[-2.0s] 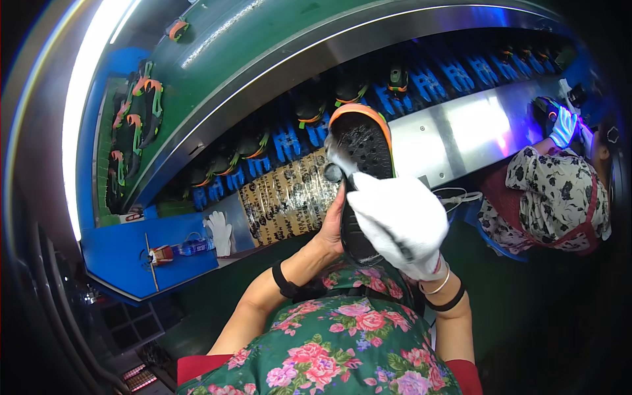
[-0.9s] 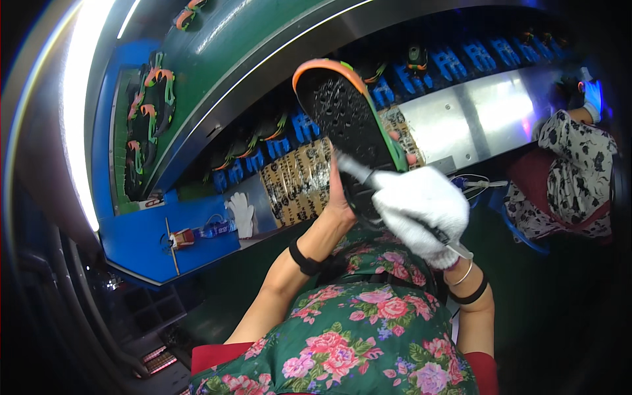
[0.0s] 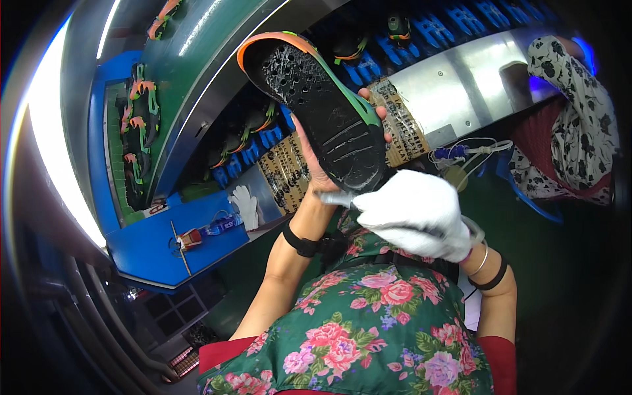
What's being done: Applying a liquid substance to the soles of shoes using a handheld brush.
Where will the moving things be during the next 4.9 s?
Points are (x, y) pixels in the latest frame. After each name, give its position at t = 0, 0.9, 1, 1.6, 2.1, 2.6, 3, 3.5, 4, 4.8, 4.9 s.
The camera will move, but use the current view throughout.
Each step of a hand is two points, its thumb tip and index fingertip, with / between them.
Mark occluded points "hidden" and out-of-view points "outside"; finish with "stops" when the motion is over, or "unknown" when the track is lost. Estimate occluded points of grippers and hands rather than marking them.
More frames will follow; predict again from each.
black shoe sole with orange and green trim: (318, 114) (363, 114) (366, 113) (335, 107) (340, 109) (357, 112) (385, 138) (347, 90) (288, 83) (160, 131) (154, 121)
black-handled glue brush with tube: (354, 201) (370, 181) (368, 183) (370, 166) (402, 158) (391, 192) (400, 73) (374, 165) (457, 170) (416, 150) (406, 150)
left hand: (283, 114)/(353, 81) (315, 102)/(379, 101) (322, 100)/(380, 101) (304, 100)/(371, 86) (311, 108)/(387, 90) (323, 116)/(381, 102) (354, 130)/(402, 127) (318, 94)/(375, 82) (258, 107)/(329, 79) (143, 149)/(166, 95) (143, 134)/(162, 91)
right hand: (378, 220)/(367, 213) (392, 224)/(371, 216) (389, 227)/(369, 217) (391, 186)/(387, 177) (425, 159)/(413, 144) (404, 194)/(401, 186) (423, 113)/(406, 96) (396, 187)/(390, 175) (471, 171)/(471, 161) (431, 148)/(426, 140) (421, 150)/(415, 141)

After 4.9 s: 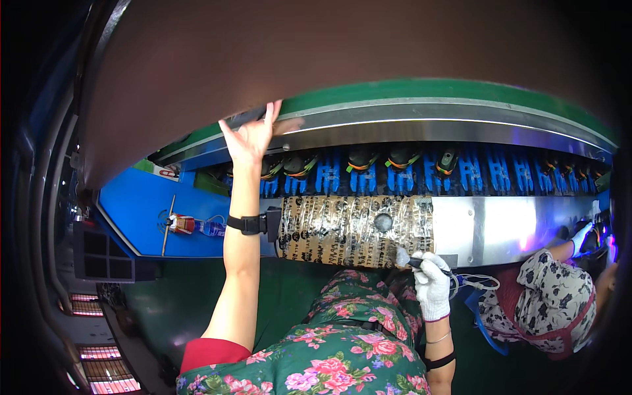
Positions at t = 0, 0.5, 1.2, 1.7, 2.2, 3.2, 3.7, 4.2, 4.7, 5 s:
black shoe sole with orange and green trim: (247, 117) hidden hidden hidden hidden (261, 86) stops
black-handled glue brush with tube: (415, 262) (409, 259) (443, 266) (460, 268) (449, 282) (443, 254) (426, 217) (442, 221) (404, 240) (408, 242)
black shoe sole with orange and green trim: hidden hidden hidden (552, 78) (417, 76) (390, 227) (401, 237) (414, 249) (400, 227) (398, 229)
left hand: (222, 114)/(265, 93) (247, 119)/(222, 109) (527, 81)/(524, 44) (556, 83)/(543, 74) (420, 60)/(397, 61) (384, 240)/(404, 227) (356, 218)/(416, 215) (373, 227)/(425, 226) (359, 227)/(417, 231) (364, 224)/(415, 235)
right hand: (426, 266)/(425, 258) (420, 261)/(417, 253) (449, 274)/(450, 265) (464, 275)/(466, 267) (456, 288)/(456, 278) (454, 269)/(456, 248) (432, 251)/(435, 233) (412, 271)/(409, 255) (411, 277)/(408, 262) (412, 283)/(409, 263)

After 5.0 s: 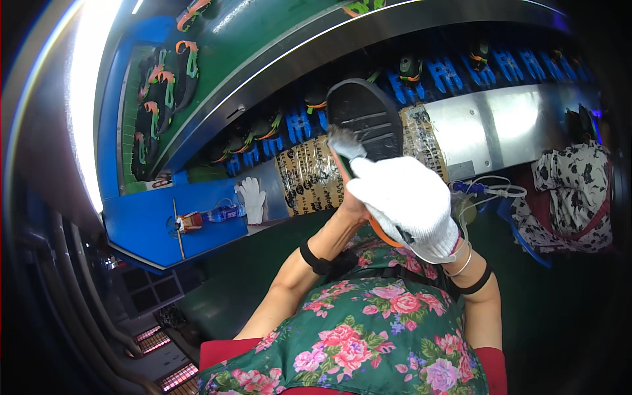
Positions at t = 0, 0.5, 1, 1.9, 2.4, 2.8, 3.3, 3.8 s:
black-handled glue brush with tube: (357, 160) (376, 157) (369, 186) (385, 191) (392, 200) (389, 202) (381, 204) (411, 189)
black shoe sole with orange and green trim: (369, 148) (360, 155) (353, 138) (341, 130) (333, 128) (325, 127) (330, 120) (342, 118)
left hand: (332, 154)/(391, 150) (312, 151)/(377, 136) (304, 144)/(388, 154) (281, 144)/(378, 130) (307, 148)/(373, 132) (284, 153)/(372, 134) (325, 145)/(376, 126) (283, 138)/(387, 123)
right hand: (380, 202)/(363, 182) (389, 203)/(374, 187) (386, 219)/(370, 205) (403, 223)/(394, 211) (408, 225)/(404, 213) (409, 230)/(405, 222) (399, 239)/(391, 232) (423, 214)/(426, 208)

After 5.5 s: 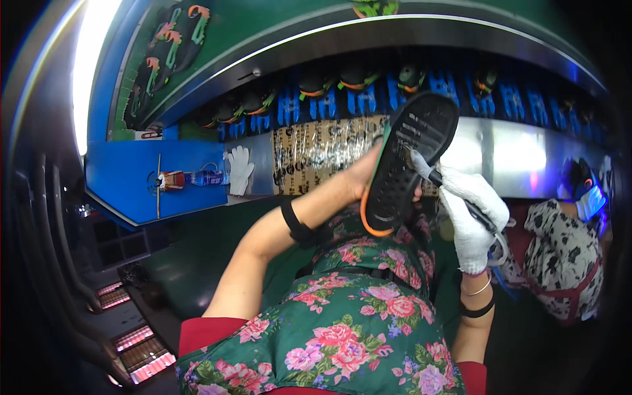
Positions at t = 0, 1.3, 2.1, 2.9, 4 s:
black-handled glue brush with tube: (433, 176) (410, 156) (410, 176) (390, 200) (382, 229)
black shoe sole with orange and green trim: (408, 161) (414, 148) (388, 145) (376, 130) (432, 148)
left hand: (391, 127)/(426, 158) (381, 158)/(420, 163) (353, 137)/(419, 142) (347, 125)/(409, 122) (387, 125)/(419, 142)
right hand: (442, 195)/(445, 183) (413, 209)/(407, 181) (416, 205)/(419, 194) (396, 233)/(392, 222) (396, 259)/(381, 249)

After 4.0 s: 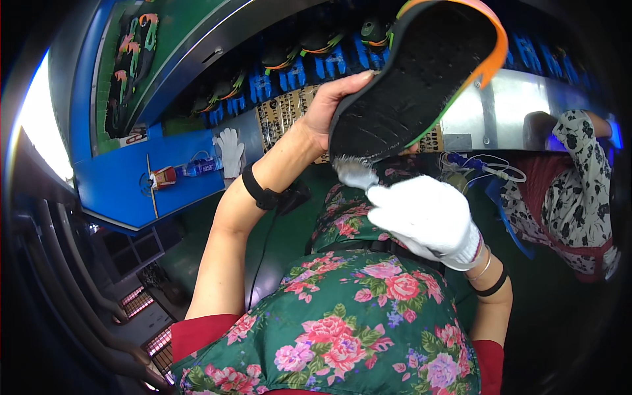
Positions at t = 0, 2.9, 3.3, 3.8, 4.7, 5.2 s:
black-handled glue brush with tube: (373, 189) (426, 127) (424, 102) (406, 95) (391, 140) (416, 140)
black shoe sole with orange and green trim: (420, 84) (173, 4) stops
black shoe sole with orange and green trim: hidden (386, 99) (393, 117) (407, 112) (379, 98) (388, 108)
left hand: (359, 67)/(404, 83) (404, 129)/(412, 106) (333, 96)/(413, 93) (339, 104)/(417, 97) (352, 113)/(400, 99) (316, 99)/(410, 113)
right hand: (397, 223)/(374, 213) (482, 152)/(475, 128) (441, 139)/(447, 120) (429, 148)/(425, 116) (411, 186)/(402, 163) (420, 194)/(414, 171)

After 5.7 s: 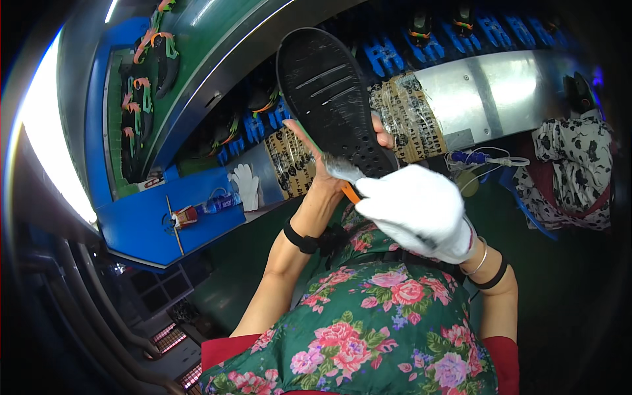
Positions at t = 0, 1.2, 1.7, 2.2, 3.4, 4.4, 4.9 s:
black-handled glue brush with tube: (359, 181) (382, 182) (391, 181) (387, 181) (395, 190) (437, 113) (419, 105)
black shoe sole with orange and green trim: (332, 111) (303, 95) (310, 92) (325, 90) (420, 118) (405, 131) (393, 101)
left hand: (278, 125)/(368, 121) (290, 132)/(360, 102) (307, 122)/(368, 99) (259, 135)/(375, 95) (365, 76)/(423, 101) (397, 118)/(424, 128) (375, 106)/(398, 100)
right hand: (384, 210)/(367, 198) (404, 213)/(398, 205) (406, 216)/(399, 206) (407, 209)/(405, 199) (415, 228)/(397, 216) (474, 119)/(453, 108) (407, 30)/(382, 29)

